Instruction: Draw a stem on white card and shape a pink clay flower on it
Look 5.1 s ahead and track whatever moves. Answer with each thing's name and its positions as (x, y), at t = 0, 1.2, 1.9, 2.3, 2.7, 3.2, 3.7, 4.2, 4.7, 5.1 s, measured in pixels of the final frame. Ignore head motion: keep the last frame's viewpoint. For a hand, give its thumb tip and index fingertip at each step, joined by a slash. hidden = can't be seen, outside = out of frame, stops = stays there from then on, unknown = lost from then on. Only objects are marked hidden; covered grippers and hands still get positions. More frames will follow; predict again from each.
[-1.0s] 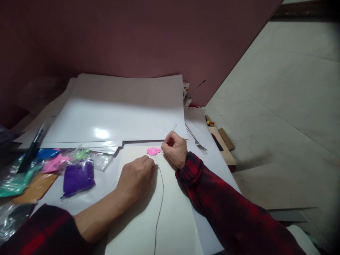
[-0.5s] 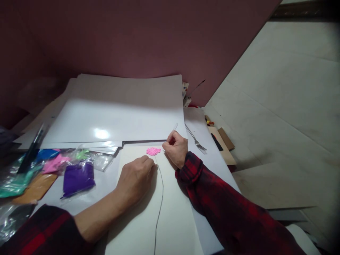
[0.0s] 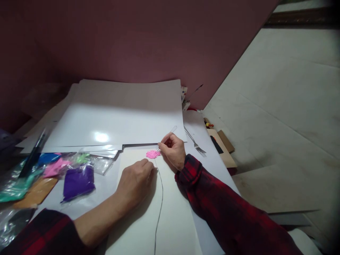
clear plastic fork: (166, 140) (160, 139) (159, 138) (160, 138) (160, 139) (158, 141) (156, 141) (156, 140) (166, 134) (164, 137)
right hand: (159, 143)/(163, 144) (152, 144)/(157, 144) (153, 145)/(157, 145) (153, 146)/(158, 146) (153, 146)/(157, 147) (153, 148)/(156, 150) (152, 147)/(154, 148) (153, 145)/(154, 145) (159, 136)/(162, 138) (157, 141)/(162, 141)

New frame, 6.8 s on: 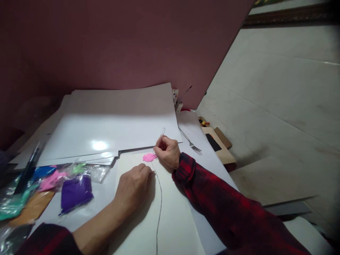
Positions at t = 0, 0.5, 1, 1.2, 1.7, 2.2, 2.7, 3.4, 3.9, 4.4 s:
clear plastic fork: (159, 142) (161, 140) (159, 141) (158, 142) (145, 164) (129, 152) (134, 153) (134, 152) (133, 152) (153, 162)
left hand: (148, 172)/(147, 181) (148, 172)/(146, 181) (147, 173)/(147, 181) (148, 173)/(147, 181) (147, 164)/(148, 160) (137, 153)/(135, 156) (139, 152)/(136, 157) (137, 151)/(135, 157) (135, 150)/(134, 155) (145, 163)/(150, 161)
right hand: (156, 148)/(158, 149) (159, 145)/(160, 147) (154, 147)/(157, 147) (151, 149)/(155, 149) (148, 163)/(150, 165) (158, 137)/(161, 145) (157, 139)/(160, 146) (157, 139)/(160, 147) (157, 140)/(160, 147) (154, 158)/(151, 153)

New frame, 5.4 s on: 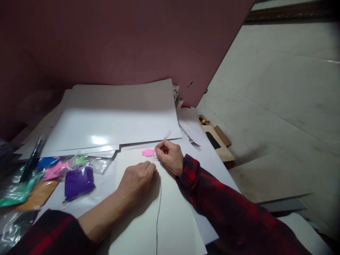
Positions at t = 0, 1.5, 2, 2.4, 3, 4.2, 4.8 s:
right hand: (156, 149)/(156, 150) (155, 149)/(156, 151) (160, 148)/(160, 150) (161, 148)/(162, 150) (162, 147)/(163, 149) (162, 146)/(164, 147) (158, 142)/(159, 144)

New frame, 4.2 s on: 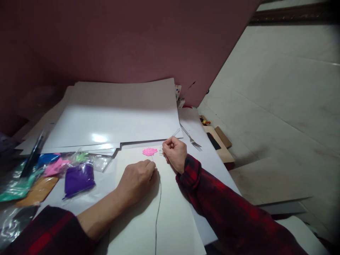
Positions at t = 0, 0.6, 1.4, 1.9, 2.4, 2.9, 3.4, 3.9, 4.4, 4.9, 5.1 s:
clear plastic fork: (169, 140) (164, 138) (162, 137) (165, 132) (159, 136) stops
right hand: (163, 145)/(164, 146) (159, 142)/(160, 144) (158, 143)/(158, 145) (158, 138)/(159, 139) (155, 142)/(155, 144) stops

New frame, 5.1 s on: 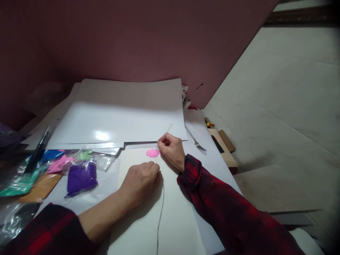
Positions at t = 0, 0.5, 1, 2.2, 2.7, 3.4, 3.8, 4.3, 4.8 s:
clear plastic fork: (164, 137) (164, 137) (163, 137) (162, 137) (161, 137) (157, 138) stops
right hand: (159, 143)/(159, 145) (159, 143)/(159, 145) (159, 143)/(159, 146) (157, 143)/(157, 145) (157, 143)/(157, 145) (153, 144)/(152, 147) stops

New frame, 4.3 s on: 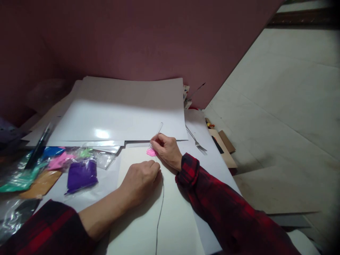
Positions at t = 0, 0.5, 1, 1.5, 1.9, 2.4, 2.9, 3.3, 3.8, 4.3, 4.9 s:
clear plastic fork: (157, 136) (157, 136) (159, 136) (155, 138) (155, 137) (163, 132) (176, 141) (175, 140) (169, 142) stops
left hand: (154, 170)/(153, 178) (154, 170)/(153, 178) (154, 170)/(153, 178) (154, 170)/(153, 178) (153, 170)/(153, 178) (154, 170)/(153, 178) (164, 178)/(157, 185) (163, 178)/(158, 186) (159, 177)/(156, 184) (158, 177)/(156, 184) (158, 173)/(155, 180)
right hand: (153, 141)/(152, 145) (153, 140)/(153, 144) (154, 141)/(154, 144) (151, 144)/(151, 148) (151, 143)/(151, 147) (157, 137)/(157, 139) (170, 141)/(170, 143) (167, 141)/(167, 144) (163, 144)/(164, 148) stops

